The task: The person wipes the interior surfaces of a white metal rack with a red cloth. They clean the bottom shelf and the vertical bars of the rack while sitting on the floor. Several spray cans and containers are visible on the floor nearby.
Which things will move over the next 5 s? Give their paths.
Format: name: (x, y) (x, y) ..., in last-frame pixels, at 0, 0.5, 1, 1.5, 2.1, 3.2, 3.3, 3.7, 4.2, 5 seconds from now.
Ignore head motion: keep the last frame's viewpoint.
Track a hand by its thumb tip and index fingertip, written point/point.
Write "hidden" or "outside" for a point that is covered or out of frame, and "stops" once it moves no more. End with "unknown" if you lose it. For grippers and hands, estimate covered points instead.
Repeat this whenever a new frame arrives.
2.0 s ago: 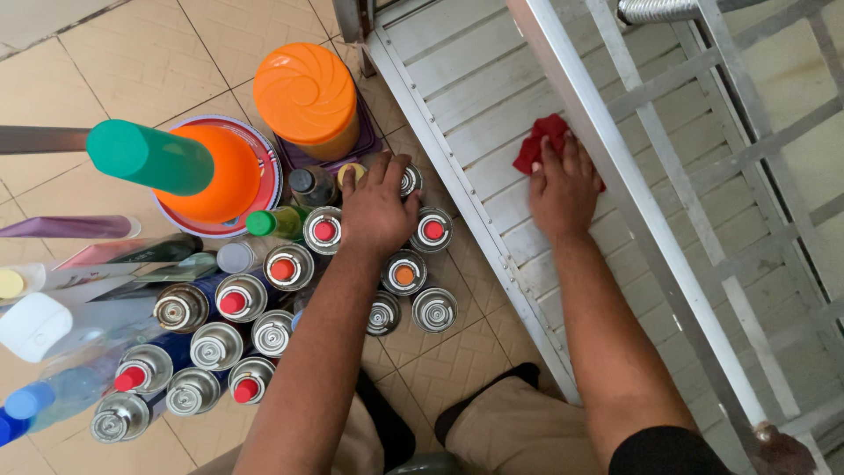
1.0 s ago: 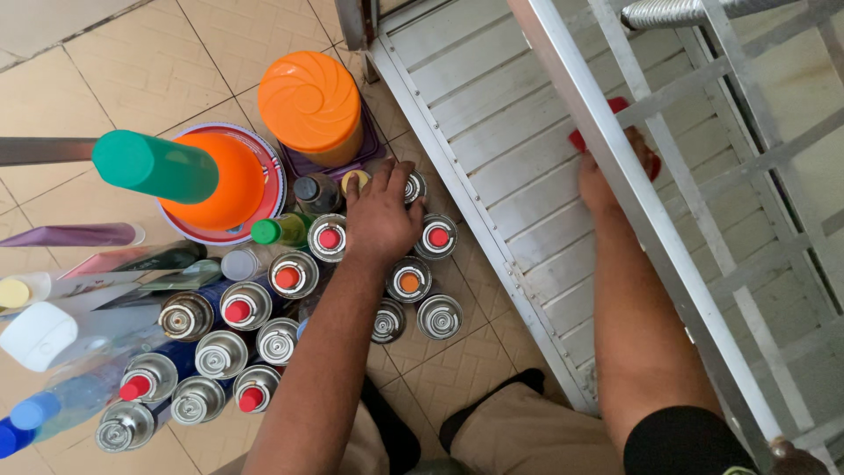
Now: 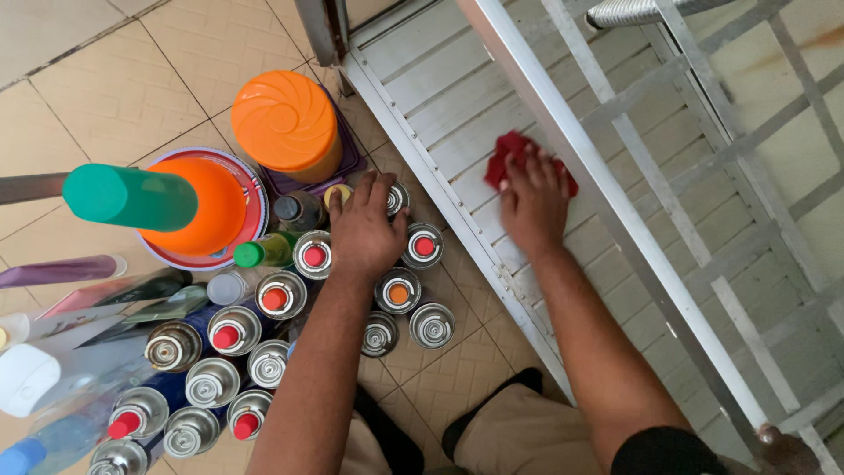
red cloth: (522, 158) (571, 146) (472, 162) (517, 188) (521, 312) (807, 429) (735, 377) outside (741, 395) outside
left hand: (405, 210)/(391, 172) (405, 211)/(389, 172) (403, 211)/(388, 171) (403, 207)/(388, 168) (411, 203)/(381, 159) (768, 395)/(749, 328) (754, 384)/(715, 326) (735, 365)/(703, 320) (741, 354)/(704, 319) (748, 353)/(718, 322)
right hand: (506, 183)/(511, 155) (548, 151)/(565, 125) (464, 187)/(455, 165) (501, 212)/(505, 184) (527, 336)/(527, 315) (704, 383)/(725, 377) (714, 400)/(740, 392) outside (728, 409)/(757, 408) outside

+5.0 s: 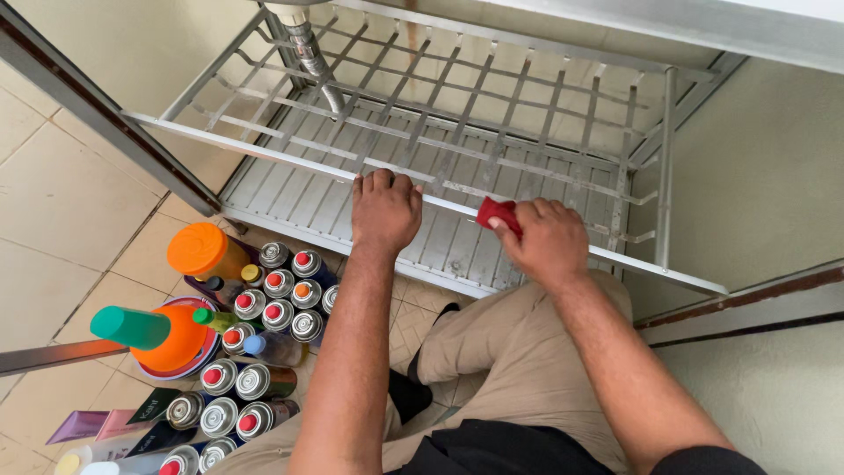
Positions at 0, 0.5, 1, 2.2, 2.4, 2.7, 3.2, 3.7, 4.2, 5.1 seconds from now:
red cloth: (497, 214) (470, 212) (418, 201) (468, 207) (464, 201) (412, 184) (495, 206) (418, 189) (554, 220) (456, 195)
left hand: (417, 188)/(405, 187) (416, 183)/(406, 185) (402, 182)/(402, 179) (411, 177)/(399, 161) (407, 176)/(397, 156) (403, 183)/(389, 151) (402, 197)/(390, 158) (399, 200)/(386, 162) stops
right hand: (496, 225)/(520, 218) (476, 216)/(495, 218) (421, 212)/(434, 203) (478, 210)/(492, 215) (473, 205)/(490, 211) (416, 190)/(429, 187) (497, 209)/(507, 203) (423, 194)/(434, 187) (563, 225)/(578, 227) (460, 197)/(471, 195)

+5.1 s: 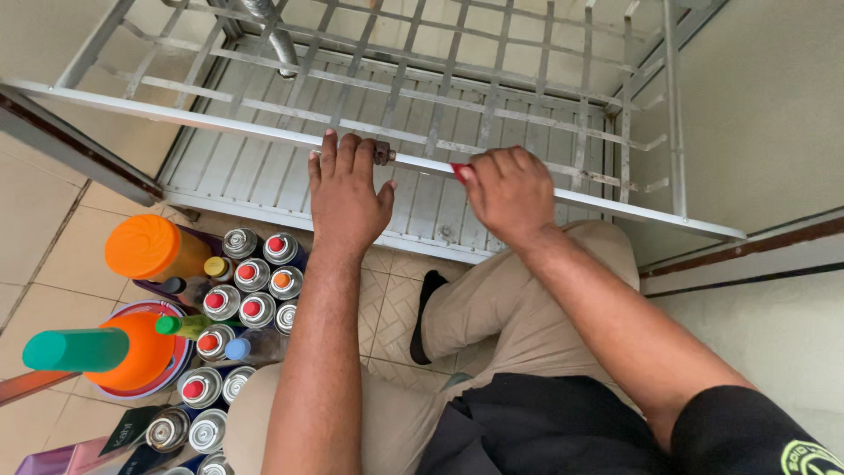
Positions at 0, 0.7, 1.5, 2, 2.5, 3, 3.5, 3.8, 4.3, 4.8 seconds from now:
red cloth: (460, 172) (498, 179) (471, 168) (429, 164) (567, 196) (495, 176) (394, 148) (417, 168) (522, 183) (534, 118)
right hand: (466, 173)/(478, 170) (501, 197)/(514, 184) (471, 173)/(478, 165) (435, 182)/(433, 152) (565, 207)/(577, 186) (492, 185)/(498, 170) (396, 153)/(398, 131) (427, 184)/(423, 151) (522, 192)/(530, 178) (550, 98)/(551, 92)

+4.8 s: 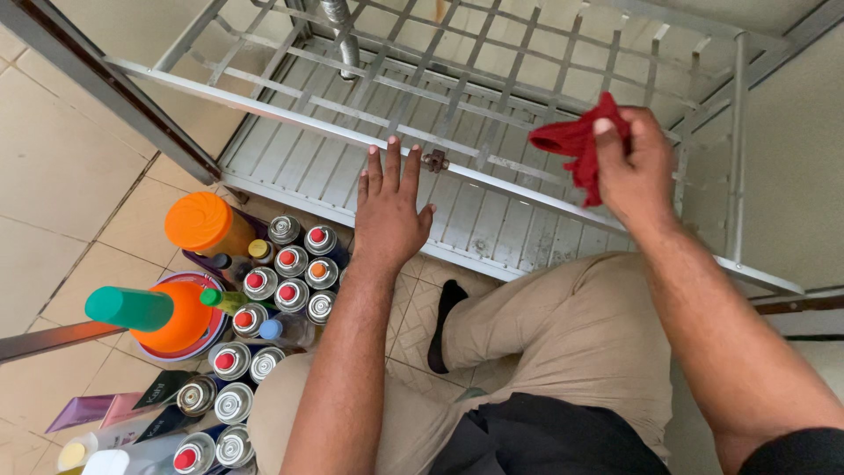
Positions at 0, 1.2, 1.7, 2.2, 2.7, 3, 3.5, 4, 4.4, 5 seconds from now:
red cloth: (583, 142) (520, 175) (505, 194) (479, 186) (586, 214) (511, 191) (447, 177) (543, 209) (567, 219) (396, 152)
left hand: (430, 209)/(412, 145) (429, 211)/(413, 146) (427, 212)/(408, 146) (429, 213)/(413, 148) (433, 212)/(417, 147) (433, 213)/(414, 146) (431, 214)/(412, 148) (427, 216)/(409, 150) (421, 217)/(389, 153) (403, 228)/(364, 175)
right hand: (602, 124)/(603, 119) (532, 178)/(527, 169) (510, 198)/(511, 183) (492, 197)/(493, 179) (584, 226)/(588, 207) (502, 200)/(512, 187) (450, 185)/(453, 168) (541, 220)/(549, 201) (559, 224)/(568, 208) (404, 164)/(391, 132)

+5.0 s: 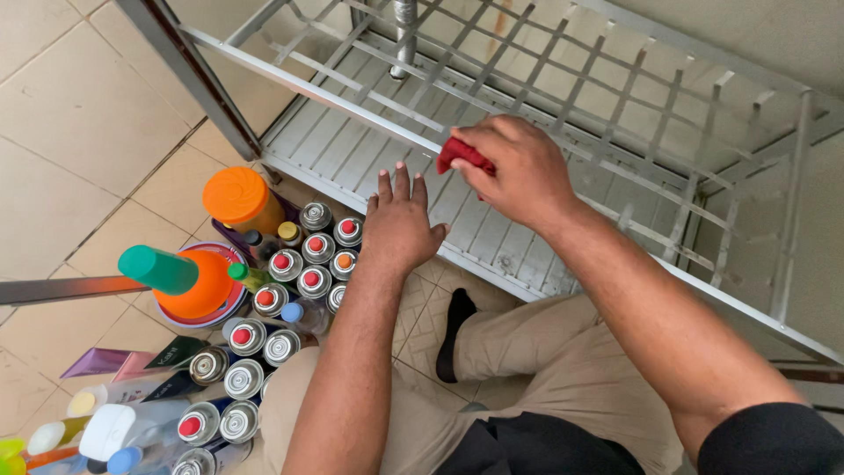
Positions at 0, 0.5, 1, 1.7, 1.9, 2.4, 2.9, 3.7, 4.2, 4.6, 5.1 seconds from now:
red cloth: (460, 154) (354, 109) (262, 63) (306, 89) (351, 109) (451, 171) (478, 170) (356, 101) (235, 43) (212, 38) (291, 74)
left hand: (445, 229)/(415, 172) (403, 225)/(363, 177) (391, 220)/(351, 176) (393, 220)/(351, 176) (396, 222)/(353, 176) (424, 209)/(396, 162) (495, 197)/(482, 151) (353, 98)/(309, 97) (243, 30)/(198, 61) (206, 32)/(201, 48) (295, 79)/(292, 90)
right hand: (465, 166)/(459, 135) (361, 116)/(358, 81) (267, 66)/(266, 39) (309, 94)/(316, 76) (352, 115)/(364, 99) (458, 181)/(451, 156) (513, 197)/(493, 136) (505, 201)/(490, 137) (518, 224)/(498, 164) (510, 222)/(490, 159) (500, 211)/(480, 152)

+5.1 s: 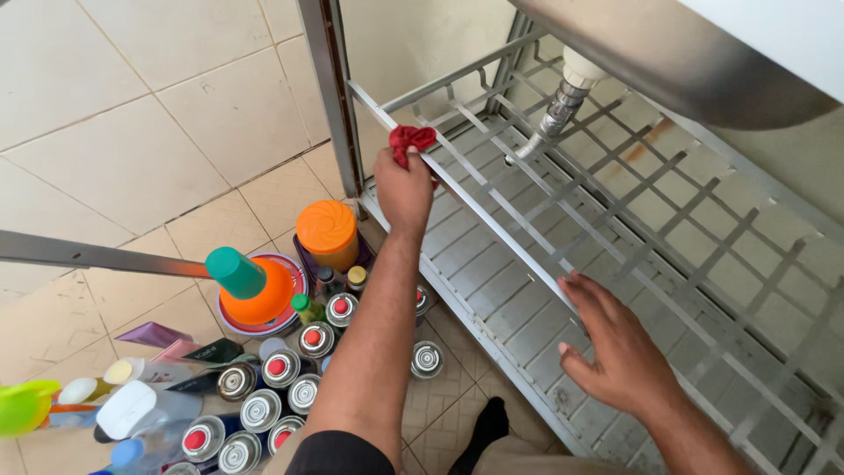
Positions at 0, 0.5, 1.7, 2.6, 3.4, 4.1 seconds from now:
red cloth: (411, 141) (502, 233) (694, 403) (676, 402) (604, 343) (711, 440)
left hand: (413, 147)/(406, 153) (512, 249)/(490, 241) (683, 432)/(698, 357) (599, 344)/(583, 299) (582, 317)/(583, 293) (581, 318)/(582, 301)
right hand: (566, 348)/(565, 280) (561, 340)/(578, 271) (669, 446)/(705, 413) (680, 438)/(698, 399) (600, 363)/(623, 334) (694, 474)/(739, 453)

